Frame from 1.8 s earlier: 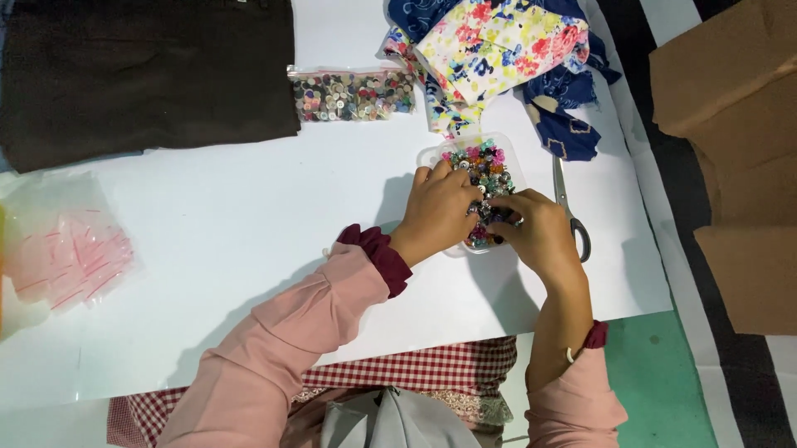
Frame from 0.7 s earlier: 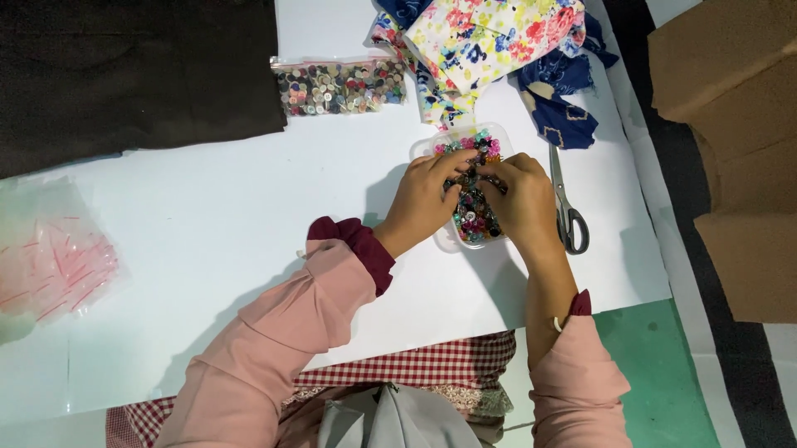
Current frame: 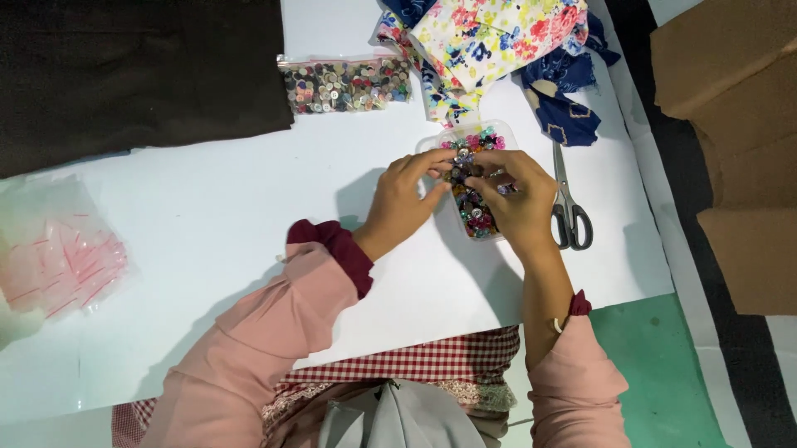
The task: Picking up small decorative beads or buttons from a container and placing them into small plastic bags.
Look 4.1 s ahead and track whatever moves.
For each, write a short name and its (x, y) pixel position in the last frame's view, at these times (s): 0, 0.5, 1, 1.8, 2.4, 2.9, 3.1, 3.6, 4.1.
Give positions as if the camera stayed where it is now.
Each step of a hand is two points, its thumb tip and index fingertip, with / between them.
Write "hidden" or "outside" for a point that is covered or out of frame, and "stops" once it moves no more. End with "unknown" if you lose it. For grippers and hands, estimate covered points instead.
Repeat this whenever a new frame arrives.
dark round button: (438, 173) (330, 170) stops
dark round button: hidden (351, 168) (334, 169) stops
left hand: (445, 185)/(455, 154) (328, 181)/(329, 150) (327, 184)/(321, 142) (472, 188)/(478, 179) (485, 178)/(488, 167) (479, 167)/(491, 162) (474, 167)/(489, 162) (479, 173)/(482, 167) (476, 178)/(480, 175)
right hand: (468, 177)/(475, 160) (356, 171)/(354, 167) (346, 166)/(337, 158) (503, 186)/(498, 178) (497, 172)/(494, 169) (495, 177)/(496, 167) (495, 177)/(496, 167) (507, 174)/(505, 168) (495, 184)/(493, 179)

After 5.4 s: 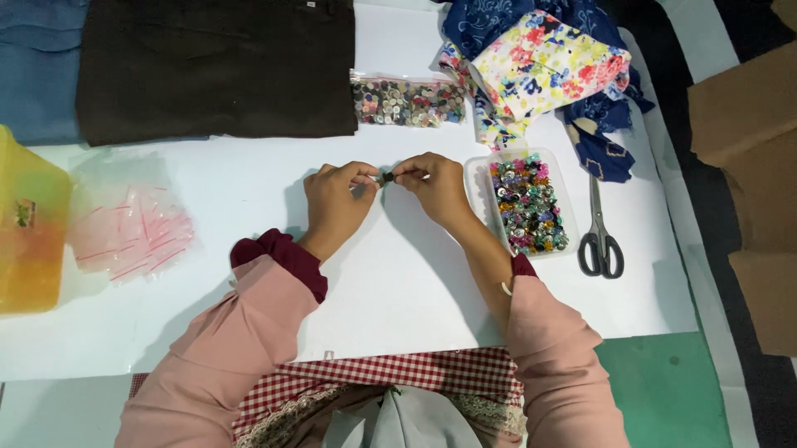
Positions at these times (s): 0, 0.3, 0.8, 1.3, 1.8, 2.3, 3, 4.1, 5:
left hand: (370, 186)/(375, 177) (372, 185)/(375, 173) (412, 189)/(418, 179) (528, 211)/(535, 202) (536, 208)/(538, 196) (523, 207)/(533, 202) (527, 225)/(529, 221) (488, 196)/(490, 193) (376, 194)/(379, 187)
right hand: (400, 179)/(397, 171) (396, 182)/(393, 172) (522, 170)/(518, 156) (569, 201)/(564, 188) (551, 201)/(550, 194) (557, 238)/(554, 221) (550, 235)/(552, 229) (514, 204)/(516, 196) (403, 189)/(402, 186)

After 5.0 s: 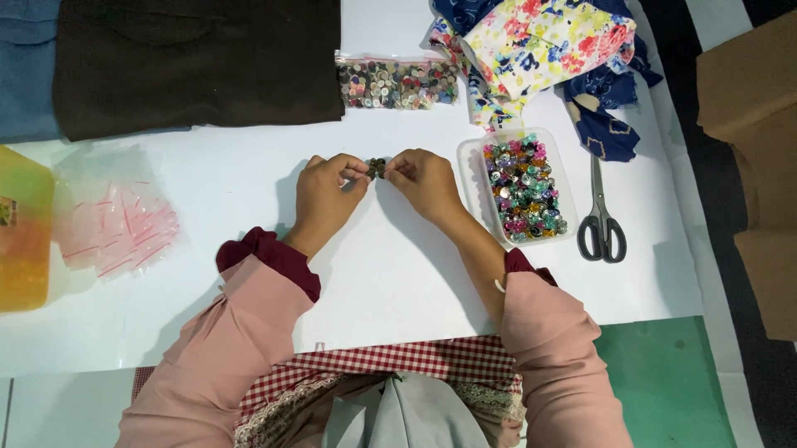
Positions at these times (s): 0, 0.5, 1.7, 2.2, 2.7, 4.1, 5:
left hand: (363, 182)/(365, 174) (364, 179)/(363, 173) (500, 214)/(510, 202) (501, 208)/(510, 206) (505, 209)/(514, 204) (525, 203)/(538, 197) (388, 179)/(393, 169)
right hand: (391, 176)/(389, 173) (395, 174)/(393, 169) (527, 233)/(525, 212) (540, 217)/(536, 202) (523, 228)/(522, 210) (533, 222)/(533, 214) (442, 184)/(442, 178)

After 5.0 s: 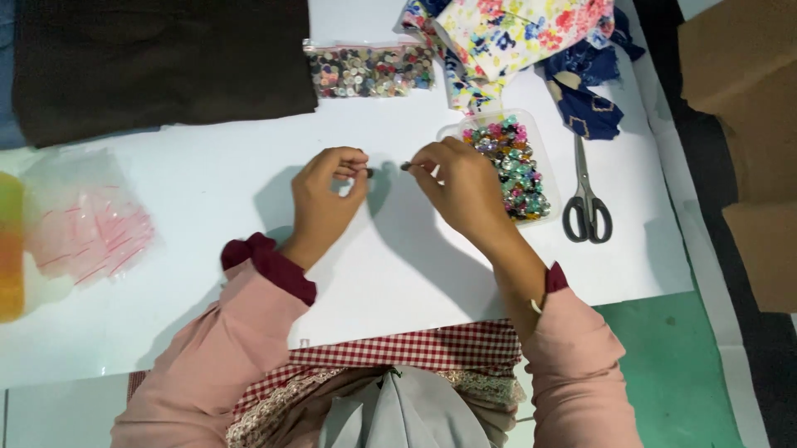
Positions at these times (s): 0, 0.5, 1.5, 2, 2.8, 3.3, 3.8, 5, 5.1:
small clear zip bag: hidden hidden hidden hidden (42, 256) (183, 202) (292, 143) (297, 156) (298, 157)
dark round button: (369, 173) (348, 181) hidden hidden hidden hidden hidden hidden hidden
dark round button: (406, 165) (362, 175) hidden hidden hidden hidden hidden hidden hidden
left hand: (361, 170)/(364, 160) (342, 182)/(341, 167) (167, 236)/(151, 222) (78, 271)/outside (83, 262)/outside (201, 213)/(182, 191) (308, 141)/(293, 146) (320, 156)/(299, 129) (322, 156)/(299, 128)
right hand: (417, 173)/(416, 167) (375, 181)/(373, 175) (249, 209)/(241, 203) (65, 249)/(23, 236) (55, 234)/(27, 233) (200, 190)/(178, 158) (306, 129)/(299, 114) (356, 144)/(346, 141) (362, 157)/(353, 154)

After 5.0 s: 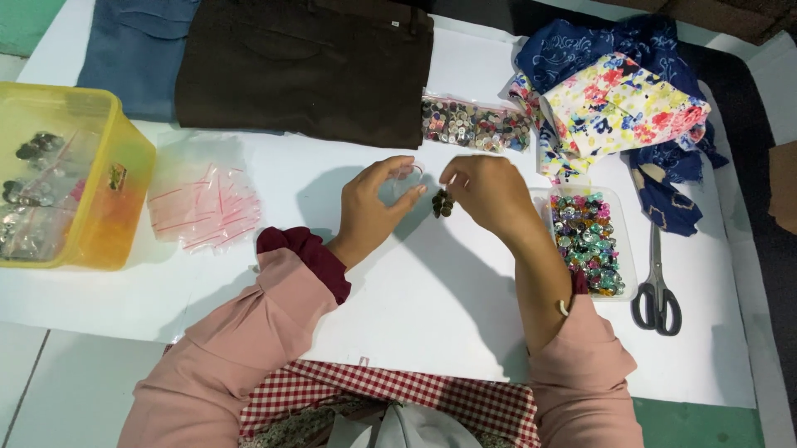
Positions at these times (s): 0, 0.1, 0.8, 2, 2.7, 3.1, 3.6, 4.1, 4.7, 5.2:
right hand: (454, 185)/(444, 180) (453, 197)/(444, 193) (442, 209)/(436, 204) (440, 209)/(434, 197) (433, 208)/(431, 200) (426, 174)/(431, 161) (451, 172)/(444, 159) (458, 201)/(449, 192) (427, 175)/(433, 161) (437, 168)/(438, 157)

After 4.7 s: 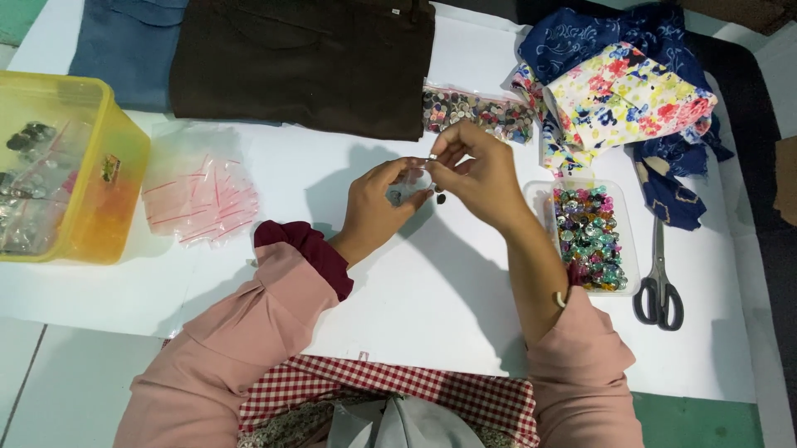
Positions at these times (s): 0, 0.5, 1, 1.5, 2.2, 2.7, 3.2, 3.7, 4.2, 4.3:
small clear zip bag: (410, 183) (409, 184) (411, 183) (410, 185) (407, 185) (394, 185) (270, 201) (11, 190) (21, 144) (33, 144)
left hand: (429, 189)/(419, 163) (427, 193)/(420, 162) (427, 194)/(423, 163) (429, 194)/(422, 163) (424, 194)/(416, 163) (416, 202)/(409, 191) (297, 209)/(285, 197) (30, 198)/(9, 175) outside outside/(7, 177)
right hand: (429, 168)/(435, 153) (438, 161)/(440, 150) (445, 209)/(436, 177) (446, 167)/(441, 155) (414, 196)/(419, 176) (412, 175)/(411, 163) (277, 179)/(277, 145) (54, 181)/(34, 166) (109, 138)/(91, 152) (99, 140)/(100, 158)

